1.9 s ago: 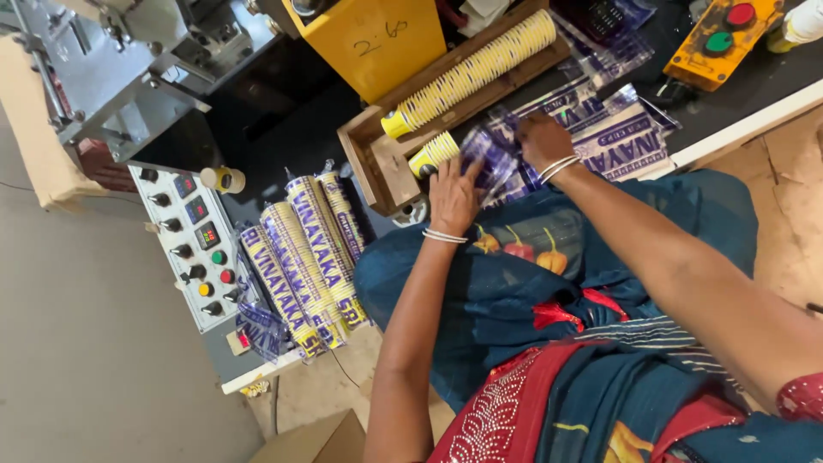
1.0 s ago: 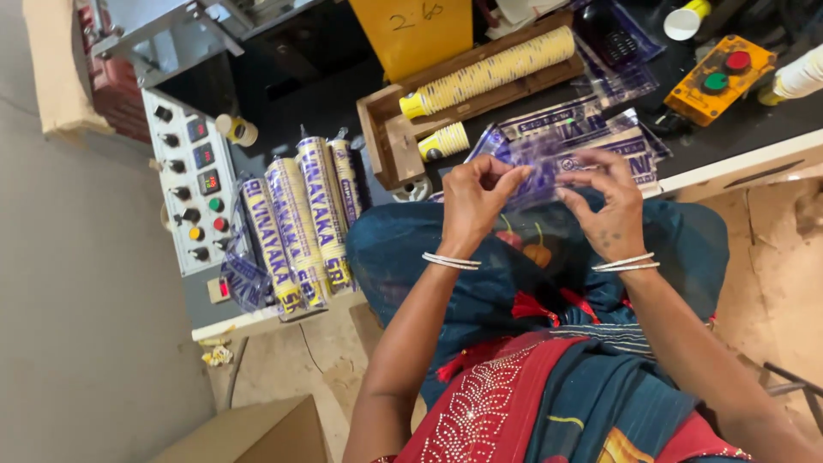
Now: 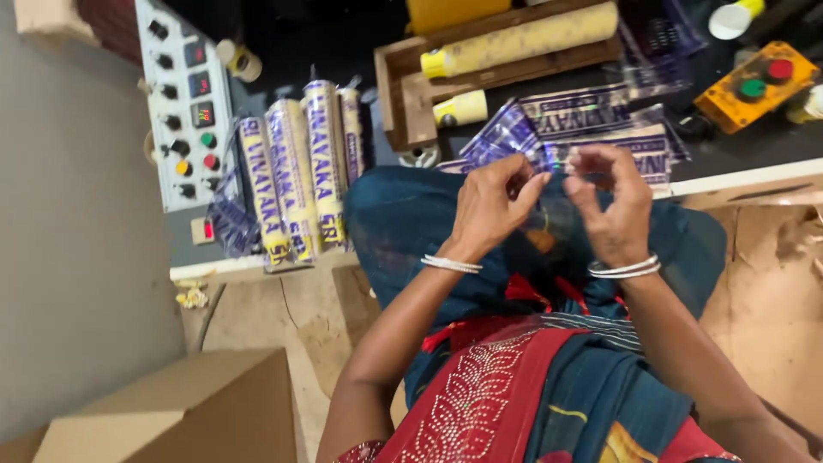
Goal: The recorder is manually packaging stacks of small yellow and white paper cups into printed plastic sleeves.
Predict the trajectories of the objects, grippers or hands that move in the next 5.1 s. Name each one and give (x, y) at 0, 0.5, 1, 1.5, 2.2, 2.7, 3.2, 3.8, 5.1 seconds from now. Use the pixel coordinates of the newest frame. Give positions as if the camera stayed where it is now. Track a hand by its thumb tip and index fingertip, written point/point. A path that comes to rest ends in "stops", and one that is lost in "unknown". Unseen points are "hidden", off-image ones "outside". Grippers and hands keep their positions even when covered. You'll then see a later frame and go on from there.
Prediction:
long stack of yellow paper cups: (519, 41) (519, 41) (519, 41) (519, 41) (521, 79) (586, 222) (588, 252) (573, 271) (674, 93)
printed plastic sleeve: (521, 154) (539, 158) (461, 151) (476, 133) (474, 141) (520, 126) (584, 156) (600, 257) (669, 95)
left hand: (550, 178)/(532, 184) (545, 182)/(548, 177) (414, 139)/(408, 131) (442, 102)/(432, 100) (438, 75)/(431, 72) (531, 93)/(539, 85) (617, 133)/(628, 120) (580, 330)/(584, 326) (533, 168)/(536, 137)
right hand: (570, 172)/(578, 157) (580, 168)/(582, 157) (593, 86)/(597, 72) (555, 71)/(585, 40) (565, 107)/(550, 104) (596, 174)/(572, 157) (612, 176)/(584, 157) (584, 357)/(577, 350) (816, 80)/(808, 99)

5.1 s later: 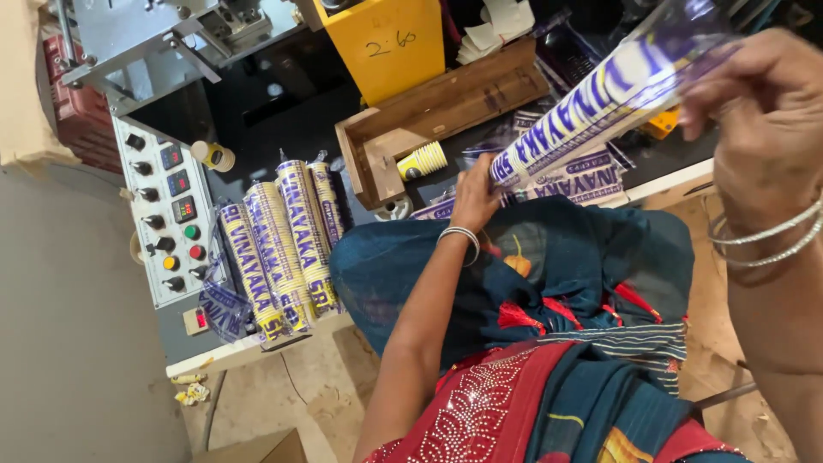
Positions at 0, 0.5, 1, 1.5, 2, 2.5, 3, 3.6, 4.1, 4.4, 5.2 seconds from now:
long stack of yellow paper cups: (598, 105) (664, 188) (625, 282) (733, 210) (683, 181) (707, 209) outside outside (565, 289) (496, 316) (216, 211)
printed plastic sleeve: (598, 105) (655, 185) (624, 252) (710, 193) (694, 188) (725, 214) outside outside (567, 290) (496, 317) (214, 211)
bunch of printed plastic sleeves: (566, 174) (566, 174) (566, 174) (566, 174) (566, 174) (566, 174) (566, 174) (566, 174) (566, 174) (566, 174) (507, 131)
left hand: (502, 190)/(497, 163) (566, 168)/(588, 2) (554, 105)/(572, 139) (623, 114)/(638, 76) (631, 228)/(625, 239) (581, 43)/(578, 68) (607, 220)/(608, 221) (616, 191)/(618, 180) (561, 221)/(554, 204) (489, 277)/(496, 267) (280, 236)/(234, 228)
right hand: (705, 76)/(704, 92) (737, 130)/(733, 136) (713, 191)/(719, 175) (762, 144)/(747, 129) (749, 114)/(755, 110) (692, 50)/(692, 37) (656, 206)/(662, 180) (629, 241)/(664, 157) (588, 211)/(590, 195) (528, 268)/(536, 269) (514, 140)/(518, 137)

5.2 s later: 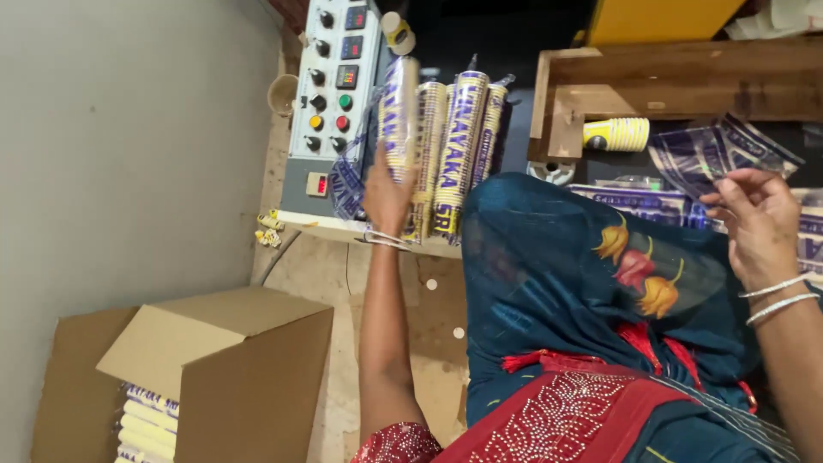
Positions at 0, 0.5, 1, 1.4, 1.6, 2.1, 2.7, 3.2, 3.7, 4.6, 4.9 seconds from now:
long stack of yellow paper cups: (401, 129) (369, 130) stops
printed plastic sleeve: (401, 129) (369, 130) stops
short stack of yellow paper cups: (616, 135) (616, 135) (616, 135) (616, 135) (616, 135) (616, 135) (616, 135) (616, 135) (616, 135) (562, 69) (547, 69)
bunch of printed plastic sleeves: (720, 167) (687, 193) (766, 196) outside outside (820, 256) (694, 201) (698, 209) (693, 203) (698, 202) (696, 193)
left hand: (422, 170)/(384, 142) (607, 144)/(617, 123) (692, 163)/(707, 159) outside outside outside (590, 155)/(574, 152) (584, 172)/(573, 169) (584, 166)/(589, 149) (564, 95)/(591, 63) (617, 118)/(637, 68)
right hand: (730, 184)/(738, 183) (720, 167)/(771, 140) (814, 182)/outside outside outside outside outside outside (772, 236)/(813, 211) (802, 186)/outside outside

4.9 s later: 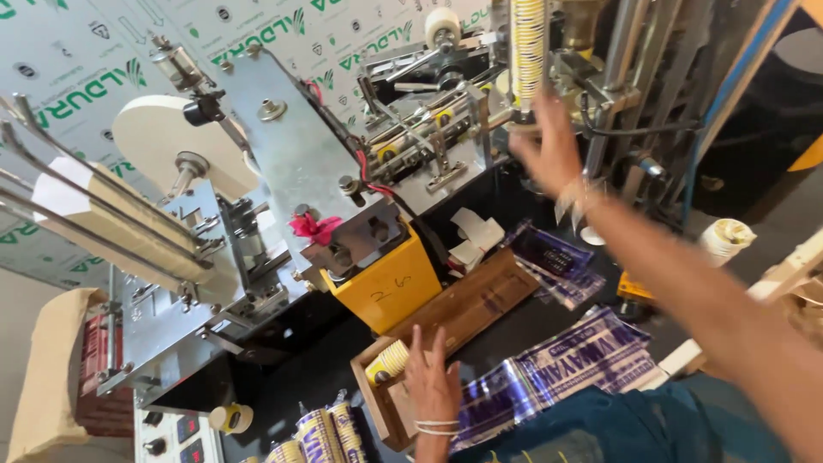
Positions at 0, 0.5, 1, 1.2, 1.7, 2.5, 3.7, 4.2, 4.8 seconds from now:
bunch of printed plastic sleeves: (553, 373) (553, 373) (553, 373) (553, 373) (553, 373) (553, 373) (555, 363) (538, 383) (559, 410)
long stack of yellow paper cups: (529, 49) (529, 53) (529, 57) (511, 127) (478, 259) (443, 303) (455, 325) stops
printed plastic sleeve: hidden hidden hidden hidden hidden hidden (565, 356) (580, 361) (593, 388)
left hand: (455, 361)/(438, 328) (448, 358)/(439, 338) (451, 345)/(446, 328) (450, 341)/(451, 333) (433, 338)/(434, 332) (420, 335)/(424, 311) (555, 417)/(540, 364) (569, 366)/(560, 361) (564, 433)/(563, 380)

